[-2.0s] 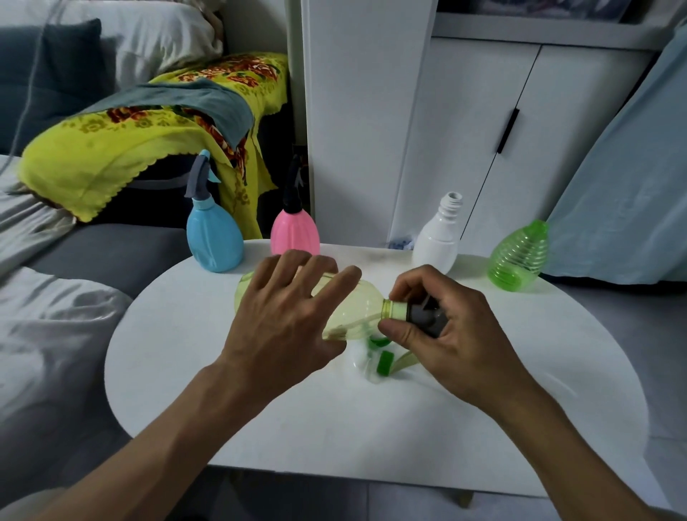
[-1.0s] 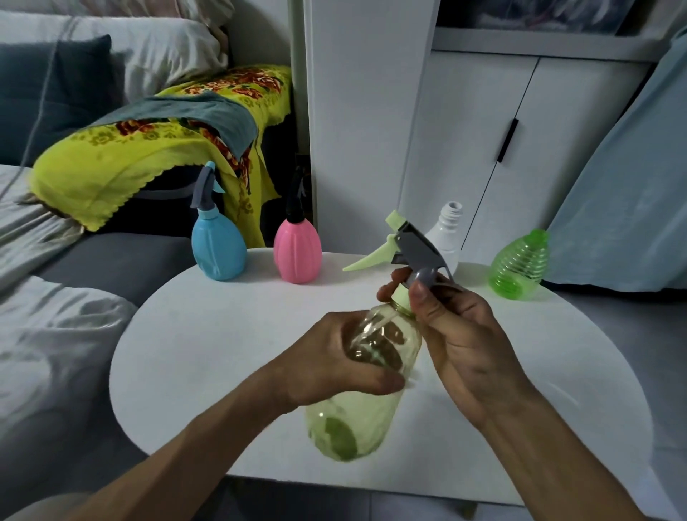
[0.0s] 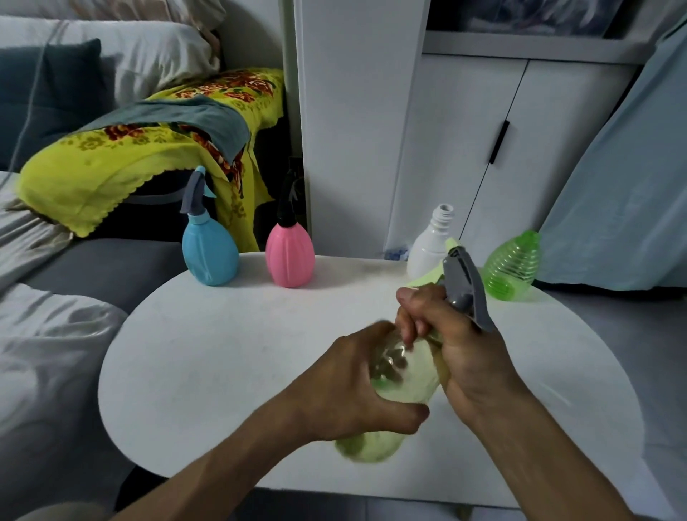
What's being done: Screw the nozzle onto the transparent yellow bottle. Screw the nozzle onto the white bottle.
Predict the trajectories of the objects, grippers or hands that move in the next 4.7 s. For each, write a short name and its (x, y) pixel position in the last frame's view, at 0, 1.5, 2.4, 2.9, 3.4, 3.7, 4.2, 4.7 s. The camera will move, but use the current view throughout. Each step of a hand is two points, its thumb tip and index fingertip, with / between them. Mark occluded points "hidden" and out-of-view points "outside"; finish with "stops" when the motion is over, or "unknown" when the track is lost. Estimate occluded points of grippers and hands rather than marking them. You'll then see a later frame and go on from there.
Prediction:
transparent yellow bottle: (389, 397) (359, 251) stops
gray and pale yellow spray nozzle: (462, 281) (365, 190) stops
white bottle: (432, 249) (432, 249) (439, 245) (348, 298) (326, 302) (344, 310) (348, 315) (339, 332)
translucent and green spray nozzle: hidden (356, 365) outside (680, 252) (614, 241) (502, 265) (453, 290) (445, 340)
left hand: (429, 415)/(412, 346) (381, 267)/(336, 239) (457, 269)/(428, 239) (345, 340)/(330, 273) (324, 350)/(309, 280) (337, 359)/(330, 287) (333, 357)/(334, 285) (321, 369)/(335, 299)
right hand: (401, 293)/(427, 331) (368, 396)/(375, 377) (642, 252)/(636, 249) (631, 253)/(618, 242) (567, 247)/(555, 237) (469, 283)/(460, 269) (424, 316)/(414, 300) (404, 354)/(416, 320)

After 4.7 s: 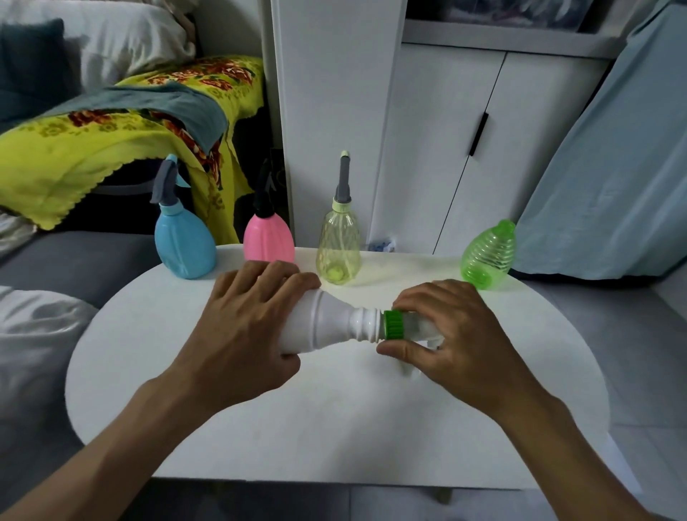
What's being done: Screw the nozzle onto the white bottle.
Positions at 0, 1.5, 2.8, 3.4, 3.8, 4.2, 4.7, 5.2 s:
white bottle: (315, 321) (318, 318) (318, 326) (323, 324) (329, 327) (326, 326) stops
translucent and green spray nozzle: (420, 327) (429, 320) (425, 329) (428, 342) (438, 349) (432, 346) stops
left hand: (298, 359)/(311, 288) (299, 362)/(311, 287) (298, 373)/(313, 297) (297, 362)/(312, 288) (302, 359)/(321, 288) stops
right hand: (379, 341)/(392, 308) (391, 340)/(404, 315) (391, 348)/(401, 315) (391, 335)/(393, 306) (396, 335)/(394, 309) (387, 353)/(384, 311) (391, 347)/(390, 306) (385, 357)/(389, 308)

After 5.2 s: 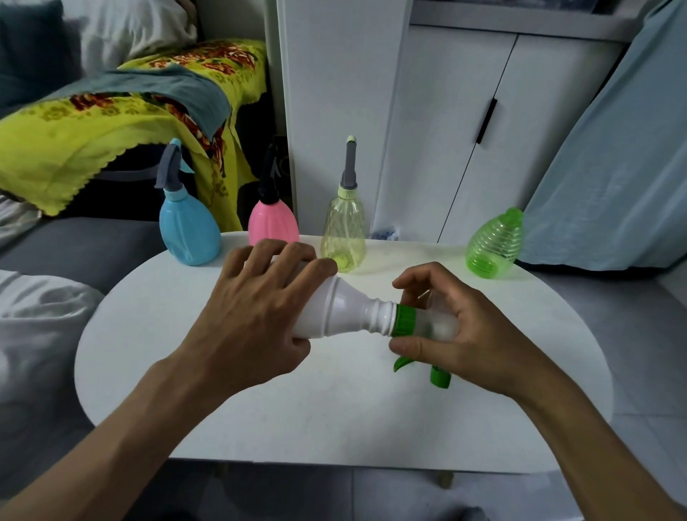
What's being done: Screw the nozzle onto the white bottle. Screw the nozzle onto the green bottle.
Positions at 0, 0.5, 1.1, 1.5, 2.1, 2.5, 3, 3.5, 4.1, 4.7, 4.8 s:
white bottle: (330, 307) (336, 328) (392, 336) (394, 359) (413, 325) (418, 330) (415, 327) (425, 255) (428, 235) stops
translucent and green spray nozzle: (438, 330) (452, 272) (489, 224) (528, 245) (545, 236) (523, 242) (505, 244) (462, 146) (449, 167) stops
left hand: (305, 341)/(326, 270) (342, 359)/(353, 295) (406, 381)/(399, 311) (405, 401)/(411, 342) (421, 387)/(408, 301) (427, 393)/(415, 309) (425, 382)/(394, 303) (379, 299)/(349, 247) (355, 271)/(344, 234) (355, 284)/(347, 247) (354, 288)/(348, 250)
right hand: (393, 342)/(396, 293) (462, 246)/(404, 273) (440, 255)/(427, 256) (441, 270)/(455, 284) (451, 253)/(465, 266) (447, 256)/(466, 275) (423, 258)/(430, 264) (416, 233)/(442, 215) (418, 229)/(442, 214) (486, 238)/(497, 228) (507, 231)/(531, 222)

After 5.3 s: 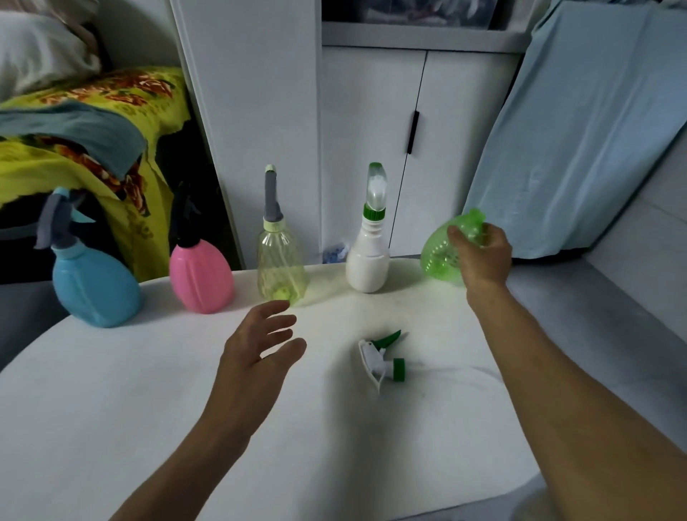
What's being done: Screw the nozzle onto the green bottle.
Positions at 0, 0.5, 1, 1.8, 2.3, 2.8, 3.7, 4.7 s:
ribbed green bottle: (451, 248) (283, 403) (251, 385) (268, 362) (263, 379) (250, 403) (243, 397) (252, 394)
white and green spray nozzle: (376, 362) (376, 362) (375, 360) (467, 231) (360, 310) (354, 352) (351, 342) (352, 352)
left hand: (302, 343)/(295, 305) (354, 401)/(316, 300) (319, 396)/(281, 311) (303, 381)/(275, 311) (296, 391)/(283, 313) (285, 415)/(287, 329) (277, 408)/(277, 322) (270, 402)/(278, 322)
right hand: (449, 226)/(468, 225) (318, 366)/(304, 313) (387, 367)/(382, 354) (444, 255)/(435, 231) (337, 320)/(373, 272) (319, 378)/(317, 349) (323, 362)/(316, 336) (311, 364)/(318, 322)

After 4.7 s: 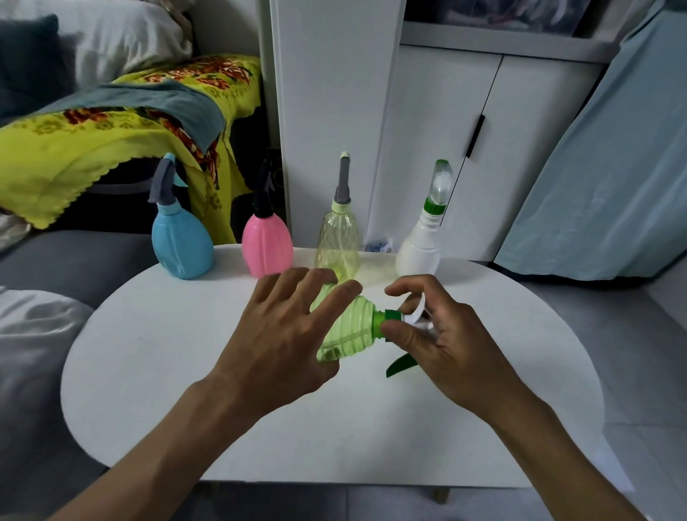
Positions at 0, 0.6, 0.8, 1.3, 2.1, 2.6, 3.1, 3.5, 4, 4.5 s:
ribbed green bottle: (346, 328) (348, 329) (346, 327) (347, 332) (377, 345) (388, 349) (402, 335) (400, 296) (512, 252) (496, 262)
white and green spray nozzle: (416, 319) (419, 324) (418, 326) (425, 326) (449, 227) (453, 230) (467, 221) (454, 194) (545, 191) (521, 211)
left hand: (329, 358)/(346, 288) (328, 358)/(347, 291) (328, 359)/(345, 290) (355, 371)/(356, 301) (379, 343)/(389, 300) (388, 362)/(408, 334) (409, 360)/(403, 302) (411, 311)/(398, 259) (360, 280)/(360, 277) (363, 281)/(365, 281)
right hand: (382, 322)/(388, 290) (381, 322)/(383, 280) (373, 335)/(384, 282) (403, 305)/(398, 280) (450, 264)/(427, 251) (446, 260)/(423, 264) (452, 253)/(431, 254) (403, 296)/(419, 250) (495, 253)/(529, 231) (480, 274)/(529, 245)

